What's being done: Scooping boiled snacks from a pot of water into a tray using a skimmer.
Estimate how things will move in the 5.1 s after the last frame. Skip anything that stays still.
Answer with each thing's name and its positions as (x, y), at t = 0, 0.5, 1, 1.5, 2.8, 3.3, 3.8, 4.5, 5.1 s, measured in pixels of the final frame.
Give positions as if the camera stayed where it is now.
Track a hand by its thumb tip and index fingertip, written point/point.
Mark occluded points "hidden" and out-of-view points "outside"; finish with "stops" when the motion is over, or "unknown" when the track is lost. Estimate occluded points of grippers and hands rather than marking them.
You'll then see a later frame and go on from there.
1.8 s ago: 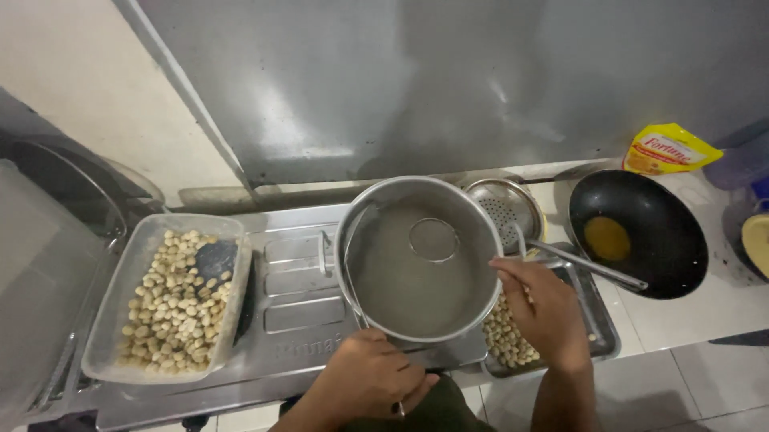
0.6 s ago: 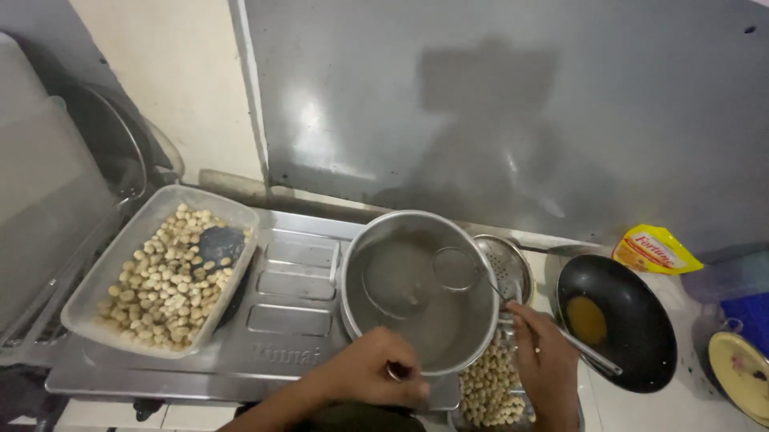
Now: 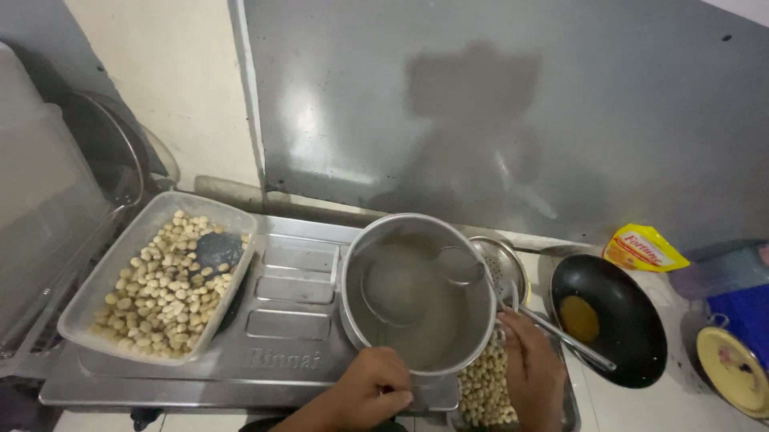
small wire mesh skimmer: (459, 264) (448, 277) (440, 263) (431, 264) (415, 274) (430, 271) (416, 268) (424, 262) (423, 256)
left hand: (407, 403)/(383, 397) (399, 409)/(373, 401) (395, 395)/(368, 391) (390, 396)/(366, 389) stops
right hand: (511, 331)/(508, 317) (498, 329)/(496, 318) (483, 311)/(480, 297) (461, 308)/(456, 293) (463, 309)/(459, 296) (467, 309)/(463, 299) (462, 314)/(459, 302) stops

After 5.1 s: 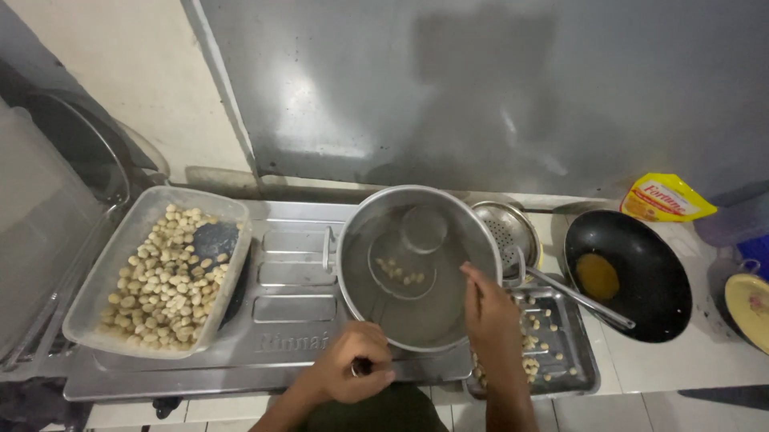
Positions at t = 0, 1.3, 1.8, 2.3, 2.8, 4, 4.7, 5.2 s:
small wire mesh skimmer: (423, 229) (424, 242) (417, 236) (418, 257) (427, 243) (429, 235) (418, 258) (432, 244)
right hand: (468, 285)/(463, 271) (463, 285)/(460, 273) (467, 287)/(461, 274) (464, 288)/(460, 277) (462, 287)/(460, 276) (461, 287)/(457, 277) (454, 300)/(450, 287) (457, 295)/(454, 286)

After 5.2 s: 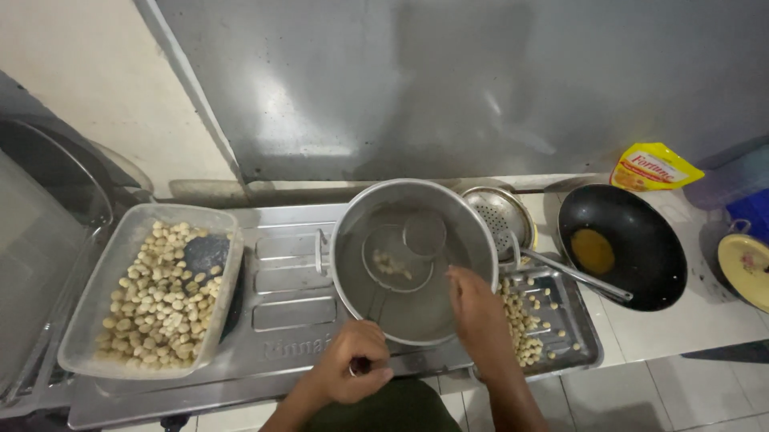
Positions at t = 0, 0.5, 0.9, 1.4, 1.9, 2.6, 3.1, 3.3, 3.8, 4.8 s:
large wire mesh strainer: (398, 257) (399, 260) (393, 249) (404, 252) (437, 257) (495, 232) (593, 276) (585, 289) (549, 297) (571, 295)
small wire mesh skimmer: (424, 234) (413, 255) (422, 216) (442, 218) (441, 253) (502, 257) (579, 282) (606, 285) (554, 294) (529, 299)
scoop of small round boiled snacks: (389, 264) (389, 263) (396, 246) (404, 246) (430, 238) (495, 222) (595, 264) (585, 282) hidden hidden
left hand: (387, 377)/(358, 371) (385, 377)/(356, 371) (368, 379)/(339, 379) (365, 376)/(348, 378) (406, 380)/(390, 391) (453, 420)/(457, 413) outside outside outside/(509, 418) outside
right hand: (454, 283)/(451, 274) (454, 293)/(448, 278) (516, 323)/(509, 301) (525, 334)/(517, 316) (515, 356)/(511, 339) (556, 391)/(565, 369) (610, 400)/(609, 390) (610, 394)/(612, 384) (570, 367)/(581, 356) (552, 377)/(550, 373)

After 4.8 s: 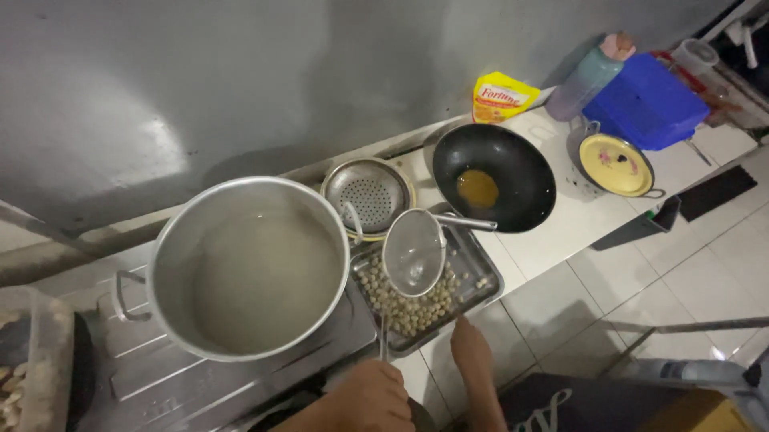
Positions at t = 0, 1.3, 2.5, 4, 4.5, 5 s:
large wire mesh strainer: (413, 253) (368, 247) (381, 254) (185, 314) (186, 320) (230, 294)
small wire mesh skimmer: (423, 257) (425, 257) (447, 252) (260, 260) (247, 247) (249, 251)
left hand: outside/(395, 428) outside outside outside (196, 397)/(197, 416) (194, 354)/(215, 378)
right hand: (459, 324)/(459, 320) (448, 309)/(450, 309) (467, 321)/(467, 318) (334, 291)/(338, 278) (322, 273)/(325, 259) (330, 274)/(334, 263)

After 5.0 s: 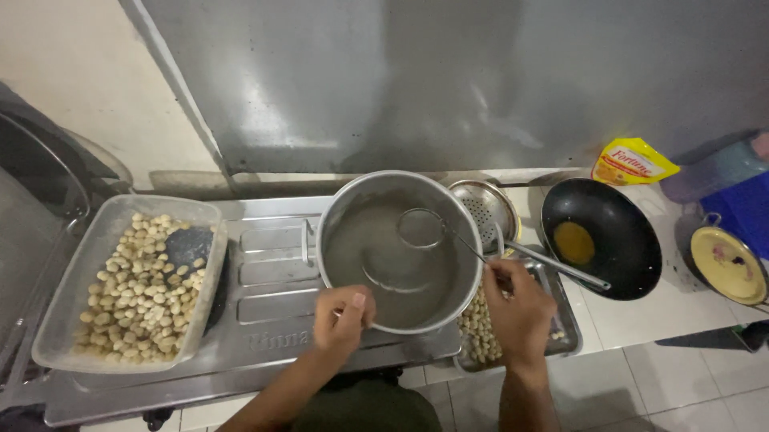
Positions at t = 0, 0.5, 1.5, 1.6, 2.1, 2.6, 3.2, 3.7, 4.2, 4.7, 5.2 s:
large wire mesh strainer: (396, 258) (380, 239) (363, 232) (366, 238) (385, 226) (386, 228) (381, 229) (394, 226) (399, 225) (381, 231) (381, 244)
small wire mesh skimmer: (421, 228) (427, 211) (410, 235) (410, 238) (415, 185) (429, 174) (426, 203) (426, 218) (402, 239) (378, 244) (370, 261)
left hand: (359, 295)/(363, 321) (413, 334)/(391, 334) (412, 359)/(392, 352) (413, 358)/(391, 356) (391, 328)/(379, 355) (396, 324)/(388, 355) (396, 325)/(384, 355) (405, 315)/(396, 344) (444, 343)/(429, 346) (410, 327)/(408, 326) (422, 350)/(417, 354)
right hand: (486, 269)/(492, 262) (491, 269)/(501, 259) (446, 293)/(447, 283) (450, 288)/(452, 279) (492, 265)/(494, 248) (492, 261)/(487, 242) (482, 274)/(477, 255) (466, 274)/(460, 253) (434, 316)/(426, 291) (409, 325)/(401, 311) (390, 358)/(391, 342)

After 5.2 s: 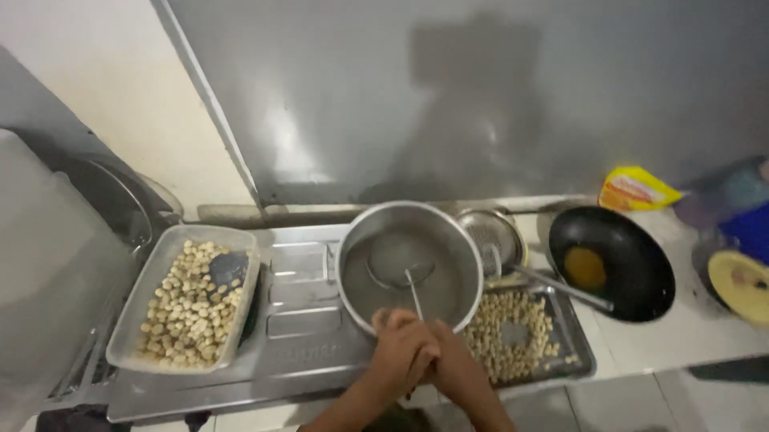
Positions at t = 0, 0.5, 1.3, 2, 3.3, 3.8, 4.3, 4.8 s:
large wire mesh strainer: (400, 257) (399, 288) (403, 288) (405, 293) (410, 287) (416, 281) (404, 288) (402, 293)
small wire mesh skimmer: (392, 275) (421, 301) (425, 305) (426, 306) (419, 244) (422, 251) (406, 266) (433, 268)
left hand: (434, 345)/(431, 352) (418, 375)/(421, 365) (421, 380)/(424, 369) (413, 382)/(418, 371) (408, 336)/(400, 341) (410, 328)/(405, 328) (408, 324)/(400, 342) (404, 321)/(394, 343)
right hand: (409, 360)/(410, 347) (415, 363)/(411, 355) (417, 369)/(416, 353) (415, 368)/(409, 346) (442, 279)/(448, 275) (442, 284)/(450, 290) (446, 294)/(452, 292) (464, 296)/(467, 286)

